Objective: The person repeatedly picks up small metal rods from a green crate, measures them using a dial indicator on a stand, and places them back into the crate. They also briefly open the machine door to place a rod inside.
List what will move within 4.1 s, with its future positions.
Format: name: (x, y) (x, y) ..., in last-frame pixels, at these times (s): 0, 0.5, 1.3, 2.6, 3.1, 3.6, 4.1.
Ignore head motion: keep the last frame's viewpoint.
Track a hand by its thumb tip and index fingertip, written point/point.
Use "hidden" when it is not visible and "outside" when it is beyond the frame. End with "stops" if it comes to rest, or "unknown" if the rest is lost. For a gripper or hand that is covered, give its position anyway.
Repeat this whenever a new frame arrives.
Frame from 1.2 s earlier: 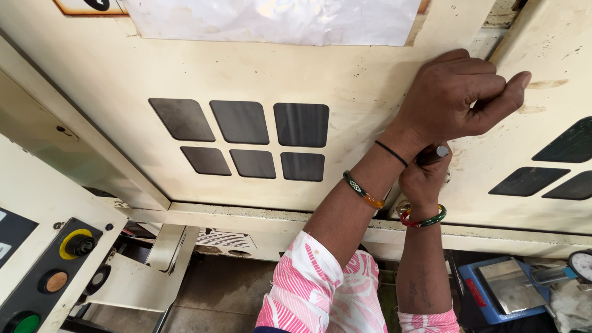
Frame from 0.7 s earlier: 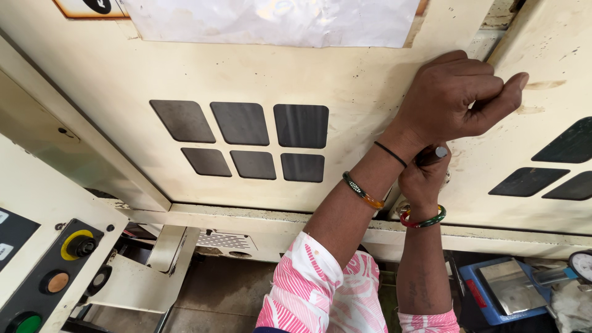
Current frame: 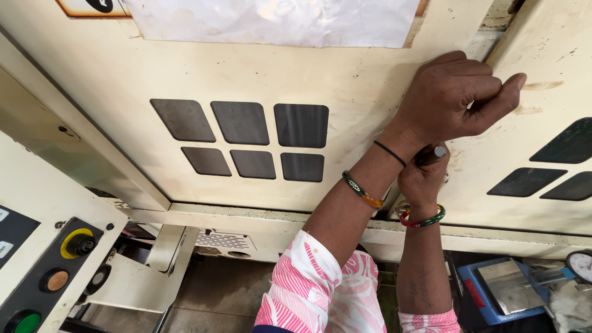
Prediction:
left hand: (528, 83)/(485, 113) (524, 84)/(484, 112) (521, 84)/(479, 113) (516, 86)/(478, 112) (516, 86)/(477, 112) (513, 83)/(473, 110) (513, 85)/(473, 109)

